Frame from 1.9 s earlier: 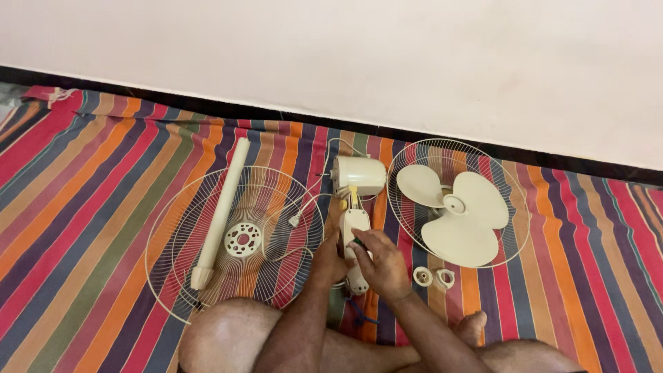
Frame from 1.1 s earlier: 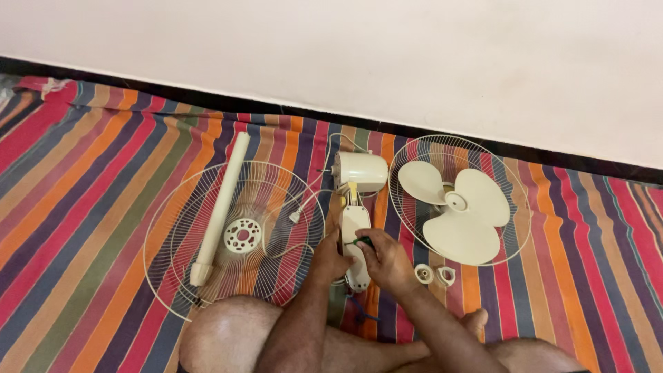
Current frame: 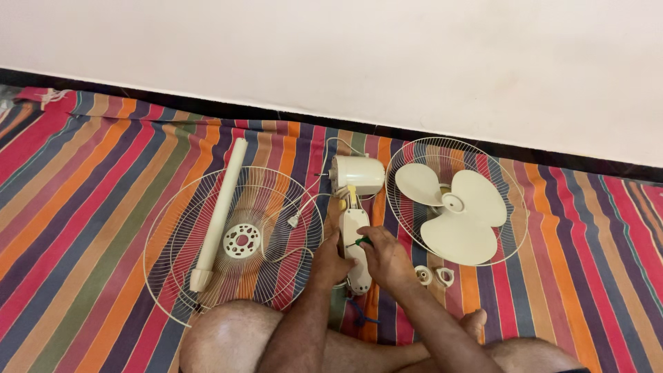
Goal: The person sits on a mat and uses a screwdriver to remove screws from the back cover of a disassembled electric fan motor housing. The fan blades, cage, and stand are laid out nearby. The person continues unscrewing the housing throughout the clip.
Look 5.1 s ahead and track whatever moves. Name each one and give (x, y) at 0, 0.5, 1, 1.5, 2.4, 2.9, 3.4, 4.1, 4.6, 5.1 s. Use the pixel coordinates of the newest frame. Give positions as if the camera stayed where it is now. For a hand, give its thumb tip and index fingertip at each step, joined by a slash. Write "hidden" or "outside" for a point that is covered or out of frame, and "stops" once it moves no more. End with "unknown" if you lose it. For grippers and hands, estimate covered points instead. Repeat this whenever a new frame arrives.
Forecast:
left hand: (357, 262)/(336, 226) (358, 262)/(338, 224) (358, 259)/(336, 225) (358, 262)/(335, 226) (359, 264)/(334, 227) (358, 263)/(337, 228) (355, 253)/(341, 227) (345, 251)/(344, 244) (342, 261)/(343, 244) (343, 253)/(346, 242)

